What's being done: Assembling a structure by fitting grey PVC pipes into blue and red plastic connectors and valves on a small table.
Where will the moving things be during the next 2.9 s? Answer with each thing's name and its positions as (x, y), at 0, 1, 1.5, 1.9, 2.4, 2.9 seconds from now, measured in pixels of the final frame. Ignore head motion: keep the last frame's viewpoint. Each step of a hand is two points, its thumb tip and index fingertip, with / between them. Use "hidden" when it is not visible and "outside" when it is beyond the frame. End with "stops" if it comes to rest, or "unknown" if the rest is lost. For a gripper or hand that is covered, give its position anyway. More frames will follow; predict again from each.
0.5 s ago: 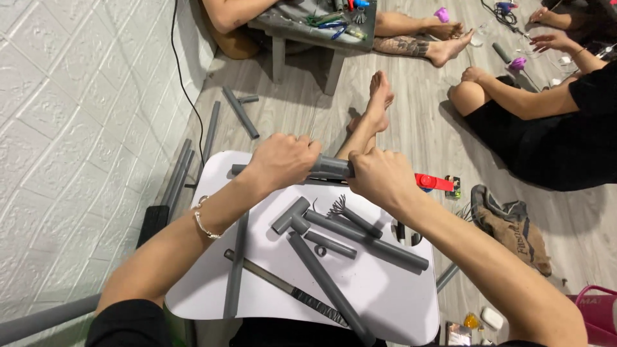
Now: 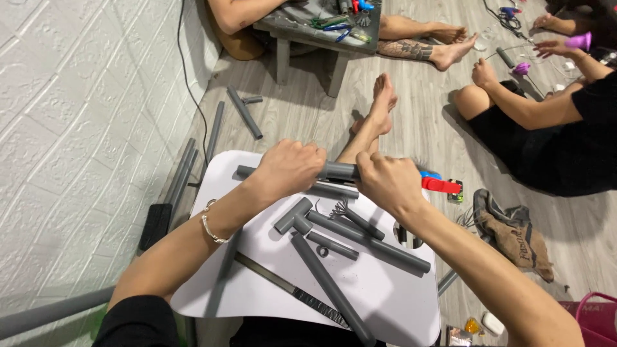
grey PVC pipe assembly with red and blue fittings: (343, 173) (347, 172) (350, 153) (349, 128) (353, 134) (357, 159)
left hand: (310, 173)/(310, 160) (270, 171)/(264, 156) (277, 175)/(272, 171) (280, 175)/(274, 173) (282, 175)/(275, 173) (284, 178)/(277, 174)
right hand: (365, 177)/(370, 167) (367, 169)/(378, 168) (374, 169)/(381, 162) (373, 143)/(380, 141) (380, 143)/(386, 137) (384, 163)/(390, 157)

